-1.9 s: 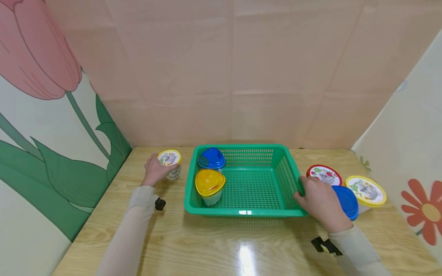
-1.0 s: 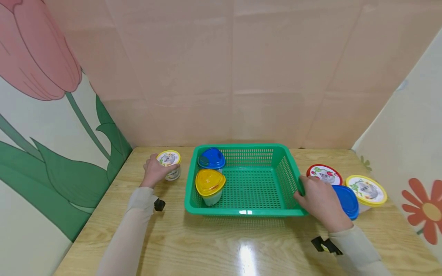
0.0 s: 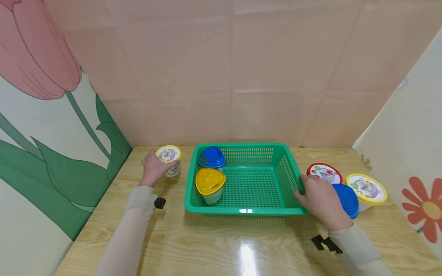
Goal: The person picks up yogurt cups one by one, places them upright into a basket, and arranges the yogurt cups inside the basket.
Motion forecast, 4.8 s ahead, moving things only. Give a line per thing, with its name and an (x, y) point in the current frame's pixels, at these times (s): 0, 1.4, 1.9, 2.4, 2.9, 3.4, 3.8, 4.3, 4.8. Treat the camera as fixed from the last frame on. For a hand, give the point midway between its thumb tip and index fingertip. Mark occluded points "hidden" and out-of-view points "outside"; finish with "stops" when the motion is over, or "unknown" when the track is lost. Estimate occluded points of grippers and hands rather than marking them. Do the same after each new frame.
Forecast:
yogurt cup with round yellow-rimmed koala lid: (170, 159) (173, 149) (175, 146) (179, 143) (184, 141) (188, 139) (193, 138) (201, 138) (208, 138)
left hand: (176, 156) (180, 146) (183, 143) (186, 140) (190, 137) (195, 135) (200, 134) (208, 133) (214, 134)

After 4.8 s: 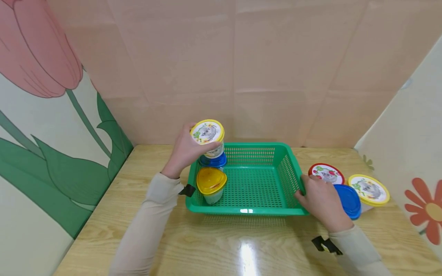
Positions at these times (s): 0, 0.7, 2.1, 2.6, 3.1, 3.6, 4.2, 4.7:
yogurt cup with round yellow-rimmed koala lid: (209, 137) (218, 139) (236, 145) (239, 148) (242, 155) (243, 160) stops
left hand: (215, 133) (225, 134) (244, 141) (248, 145) (250, 151) (253, 156) (252, 157) (253, 159)

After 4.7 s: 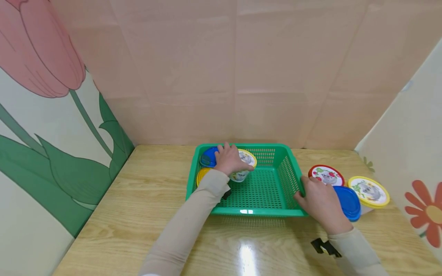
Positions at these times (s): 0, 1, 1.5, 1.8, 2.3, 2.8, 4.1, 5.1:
left hand: (254, 160) (251, 165) (252, 166) (250, 166) (251, 166) (250, 166) (221, 148) (199, 165)

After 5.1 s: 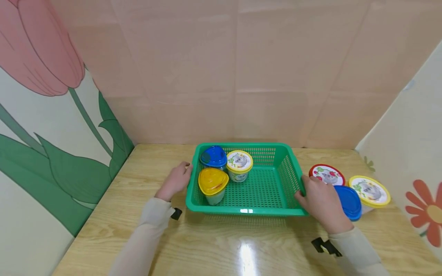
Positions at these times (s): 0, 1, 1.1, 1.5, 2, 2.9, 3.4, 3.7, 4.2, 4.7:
yogurt cup with triangular blue lid: (347, 204) (347, 204) (347, 204) (347, 204) (347, 204) (336, 205) (336, 205) (336, 206) (337, 204) (339, 202)
right hand: (307, 188) (311, 181) (316, 180) (337, 187) (346, 196) (350, 197) (352, 199) (352, 200) (353, 199) (355, 197)

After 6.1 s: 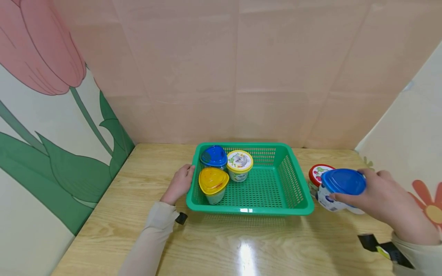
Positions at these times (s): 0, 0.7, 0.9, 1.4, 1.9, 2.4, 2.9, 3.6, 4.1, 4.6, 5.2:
yogurt cup with triangular blue lid: (340, 188) (337, 180) (335, 176) (321, 171) (300, 172) (286, 175) (276, 176) (262, 180) (254, 183) (249, 185) (245, 187)
right hand: (359, 184) (354, 177) (350, 170) (332, 166) (311, 167) (295, 171) (286, 171) (272, 174) (264, 177) (258, 180) (255, 183)

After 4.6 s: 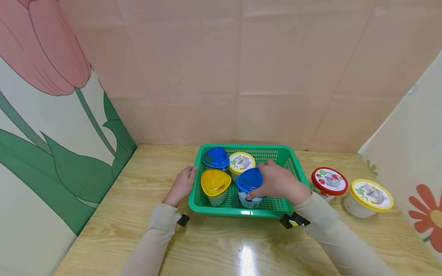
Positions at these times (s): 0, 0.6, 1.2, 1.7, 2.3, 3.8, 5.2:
right hand: (260, 182) (257, 185) (256, 183) (256, 184) (256, 183) (289, 173) (339, 181)

